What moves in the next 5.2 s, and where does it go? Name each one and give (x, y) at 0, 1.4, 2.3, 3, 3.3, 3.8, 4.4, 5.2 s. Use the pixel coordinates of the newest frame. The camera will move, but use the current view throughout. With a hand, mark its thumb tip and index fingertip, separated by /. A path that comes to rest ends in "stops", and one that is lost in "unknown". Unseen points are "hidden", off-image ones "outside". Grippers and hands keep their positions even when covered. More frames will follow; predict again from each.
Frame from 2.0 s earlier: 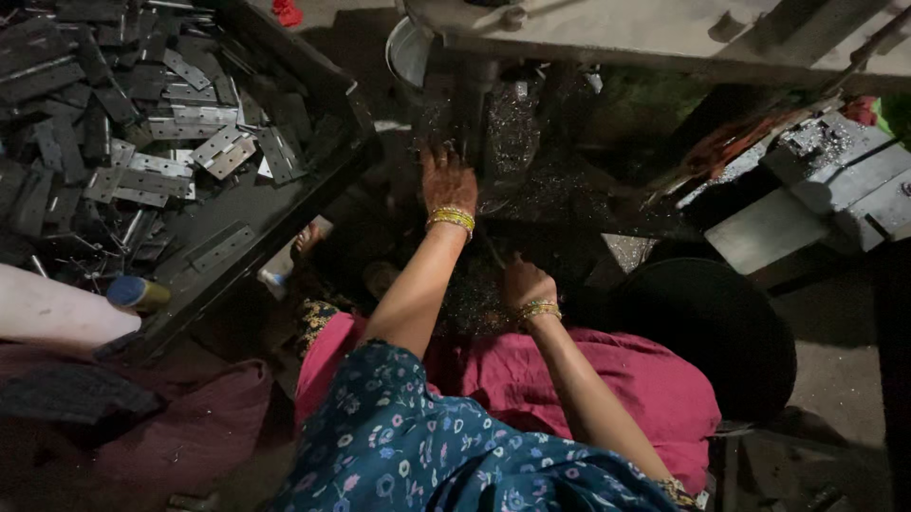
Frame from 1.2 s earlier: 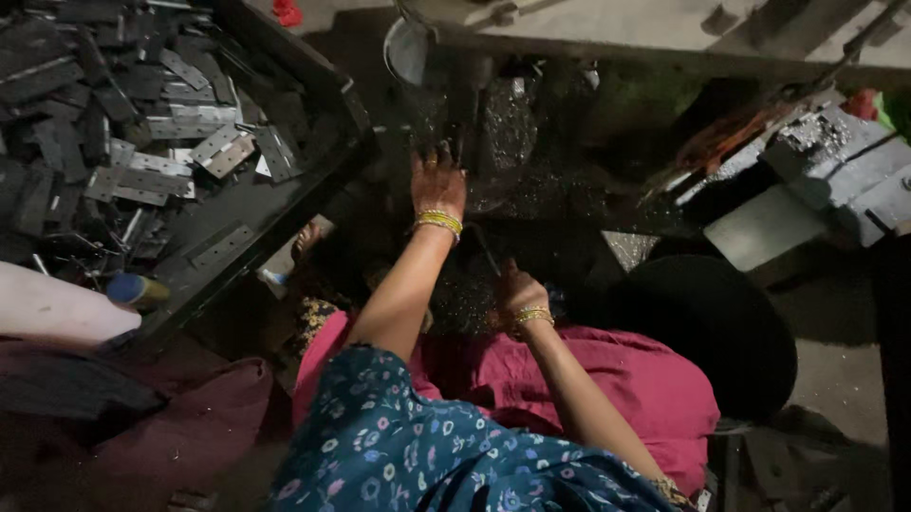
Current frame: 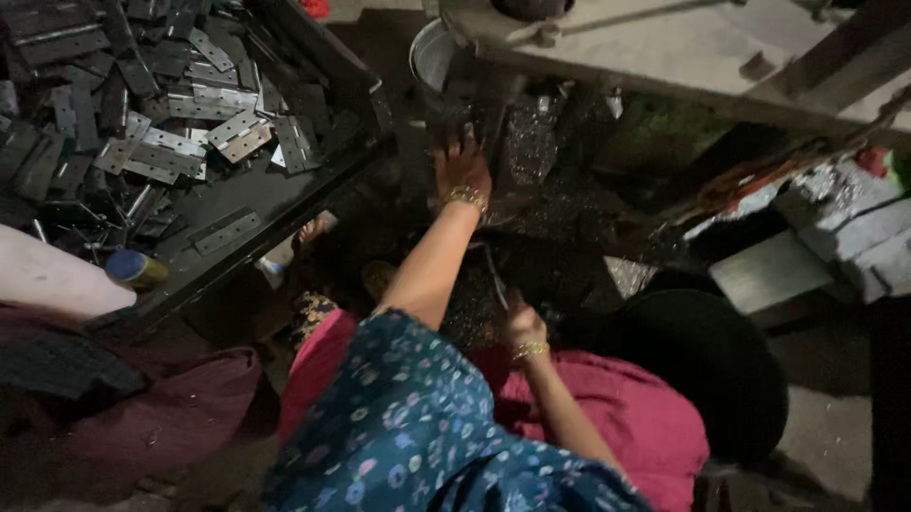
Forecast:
metal lever handle: (497, 282) (518, 219) (506, 229) (502, 285) (505, 264) (504, 260) (502, 274) (503, 275)
dark steel hinge: (296, 144) (289, 124) (411, 140) (462, 149) stops
left hand: (482, 156)/(484, 127) (324, 138)/(281, 116) (416, 153)/(426, 148) (490, 179)/(478, 154) (479, 170)/(476, 162) (478, 167)/(478, 149) (477, 177)/(480, 148) (473, 173)/(483, 141)
right hand: (497, 297)/(509, 291) (525, 234)/(543, 229) (507, 244)/(524, 241) (506, 298)/(512, 295) (509, 288)/(522, 281) (502, 291)/(522, 279) (500, 292)/(515, 287) (501, 289)/(508, 278)

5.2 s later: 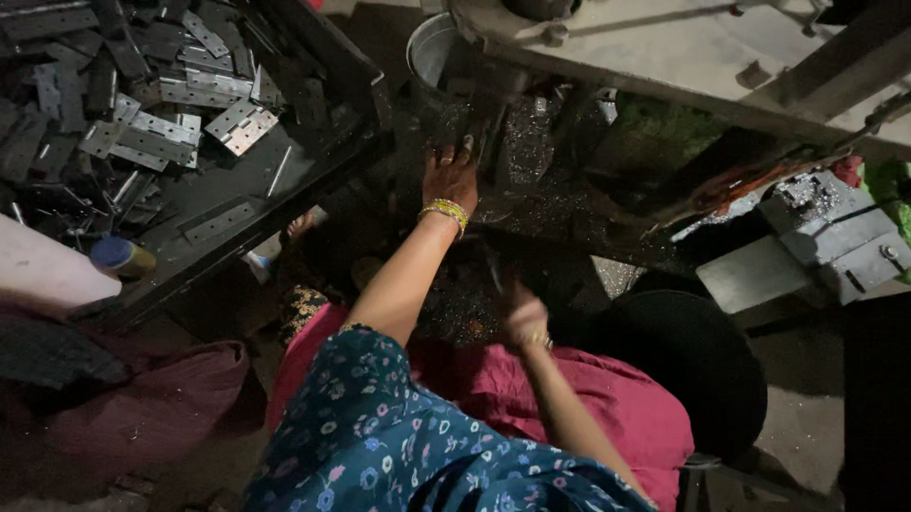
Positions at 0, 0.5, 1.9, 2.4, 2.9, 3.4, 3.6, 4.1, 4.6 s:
metal lever handle: (495, 273) (494, 275) (497, 277) (499, 271) (493, 281) (495, 280) (493, 281) (493, 246) (494, 255)
dark steel hinge: (454, 142) (454, 138) (456, 133) (456, 124) (456, 122) (463, 114) (461, 117) (447, 164) (487, 133)
left hand: (469, 171)/(479, 139) (474, 168)/(475, 139) (468, 181)/(479, 136) (481, 152)/(478, 131) (478, 152)/(478, 138) (486, 145)/(485, 129) (488, 142)/(485, 125) (467, 206)/(473, 172) (499, 162)/(503, 157)
right hand: (493, 288)/(500, 276) (507, 293)/(511, 277) (495, 293)/(510, 292) (491, 287)/(510, 291) (494, 305)/(510, 281) (503, 295)/(510, 274) (494, 303)/(505, 290) (508, 259)/(512, 263) (495, 278)/(512, 266)

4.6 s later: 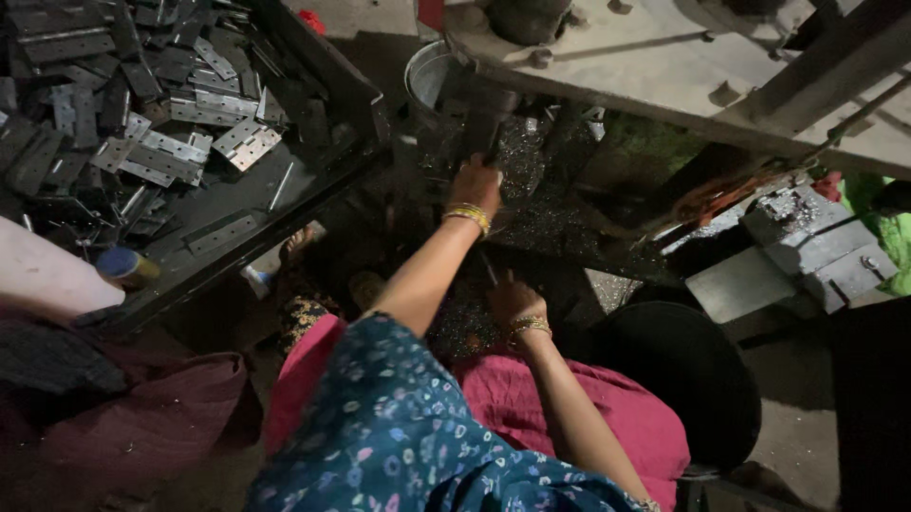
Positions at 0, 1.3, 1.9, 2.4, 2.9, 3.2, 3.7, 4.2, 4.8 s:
metal lever handle: (490, 269) (485, 292) (493, 281) (492, 278) (491, 292) (500, 265) (504, 232) (504, 241) (488, 292)
dark steel hinge: (481, 151) (446, 163) (455, 149) (451, 142) (453, 140) hidden hidden hidden hidden
dark steel hinge: hidden hidden hidden hidden hidden hidden (341, 156) (470, 180) (450, 163)
left hand: (493, 178)/(497, 173) (476, 191)/(468, 163) (472, 163)/(480, 141) (472, 168)/(478, 143) (479, 157)/(476, 139) (407, 175)/(408, 161) (332, 154)/(336, 137) (489, 197)/(490, 181) (477, 192)/(474, 165)
right hand: (491, 291)/(507, 279) (475, 315)/(487, 301) (487, 296)/(501, 298) (486, 298)/(501, 285) (485, 310)/(495, 301) (507, 278)/(524, 270) (509, 234)/(523, 233) (505, 253)/(521, 254) (492, 313)/(499, 308)

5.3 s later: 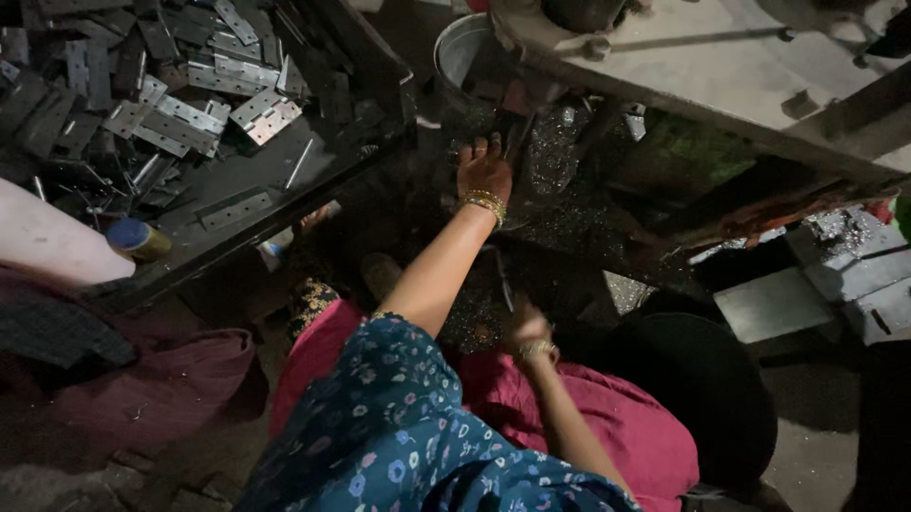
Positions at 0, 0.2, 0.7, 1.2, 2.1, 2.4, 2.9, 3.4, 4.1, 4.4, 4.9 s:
metal lever handle: (505, 286) (505, 287) (505, 289) (502, 290) (504, 259) (507, 267) (503, 283) (504, 280) (503, 279) (503, 286) (504, 287)
dark steel hinge: (484, 139) (480, 140) (481, 131) (482, 120) (501, 122) (473, 162) (473, 148) (472, 148) (475, 146) (477, 144) (478, 135)
left hand: (501, 164)/(501, 150) (497, 159)/(508, 140) (501, 163)/(503, 140) (504, 147)/(505, 121) (514, 169)/(515, 146) (501, 191)/(489, 172) (506, 176)/(498, 145) (498, 183)/(488, 170) (497, 181)/(492, 151) (502, 163)/(493, 133) (498, 161)/(496, 153)
right hand: (505, 301)/(520, 289) (503, 310)/(514, 289) (500, 306)/(505, 294) (499, 305)/(513, 293) (504, 282)/(520, 279) (510, 288)/(516, 288) (497, 312)/(509, 309) (497, 302)/(509, 293) (499, 297)/(513, 291) (501, 299)/(514, 284) (501, 305)/(514, 291)

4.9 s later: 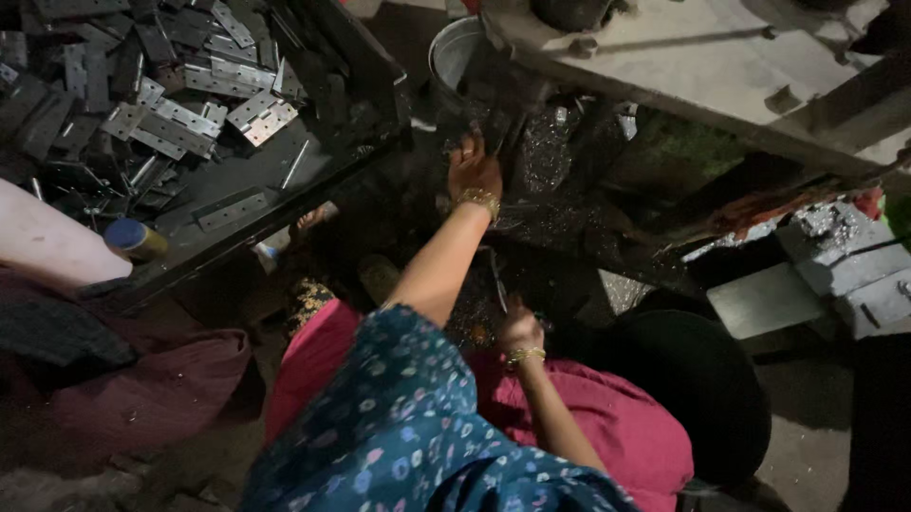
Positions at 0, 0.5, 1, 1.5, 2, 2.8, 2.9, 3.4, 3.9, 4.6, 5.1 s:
metal lever handle: (500, 287) (501, 287) (503, 282) (515, 278) (503, 281) (492, 274) (491, 273) (496, 261) (498, 279) (499, 285) (497, 289)
dark steel hinge: (473, 137) (480, 133) (477, 134) (452, 161) hidden hidden hidden hidden hidden hidden hidden
dark steel hinge: hidden hidden hidden hidden hidden (462, 161) (487, 187) (471, 155) (468, 149) (482, 131) (469, 136)
left hand: (493, 162)/(491, 154) (505, 145)/(499, 126) (497, 152)/(493, 142) (479, 176)/(480, 159) (256, 134)/(272, 145) (461, 179)/(470, 178) (492, 203)/(478, 209) (486, 173)/(484, 163) (491, 184)/(485, 159) (501, 151)/(506, 126) (485, 164)/(489, 137)
right hand: (497, 305)/(509, 291) (497, 299)/(513, 296) (496, 293)/(512, 286) (509, 294)/(518, 285) (506, 305)/(512, 305) (494, 306)/(504, 295) (493, 308)/(504, 296) (507, 283)/(515, 277) (484, 309)/(500, 303) (497, 297)/(509, 295) (480, 313)/(502, 295)

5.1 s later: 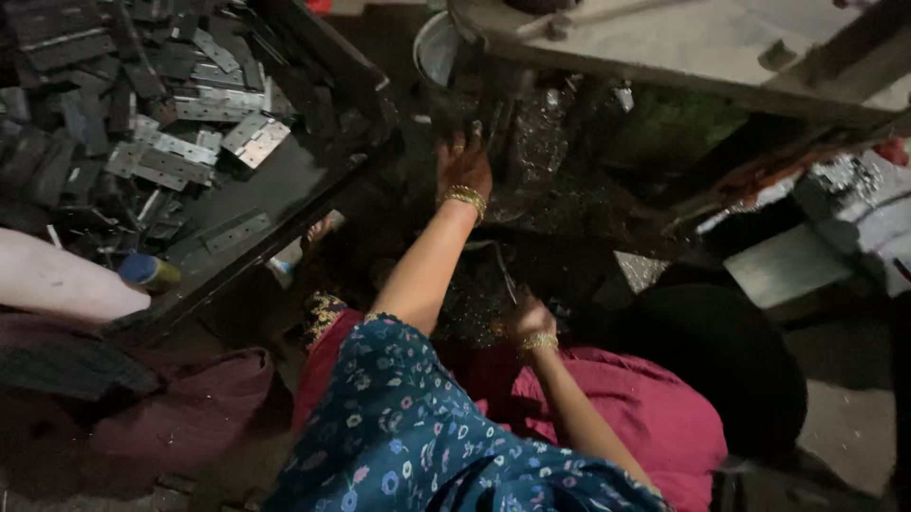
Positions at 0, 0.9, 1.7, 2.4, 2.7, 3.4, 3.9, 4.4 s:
metal lever handle: (508, 282) (508, 255) (513, 267) (511, 277) (511, 284) (513, 271) (512, 278) (530, 255)
dark steel hinge: (463, 131) (470, 136) (460, 157) (462, 136) (468, 139) (462, 129) (459, 132) hidden
left hand: (482, 157)/(484, 130) (511, 160)/(492, 124) (495, 185)/(479, 152) (493, 174)/(486, 160) (496, 148)/(477, 111) (489, 154)/(483, 135) (495, 145)/(490, 127) (226, 199)/(223, 202)
right hand: (494, 307)/(514, 287) (519, 274)/(528, 275) (517, 281)/(525, 276) (499, 296)/(516, 276) (502, 303)/(518, 290) (517, 289)/(521, 286) (514, 300)/(521, 275) (523, 268)/(543, 267)

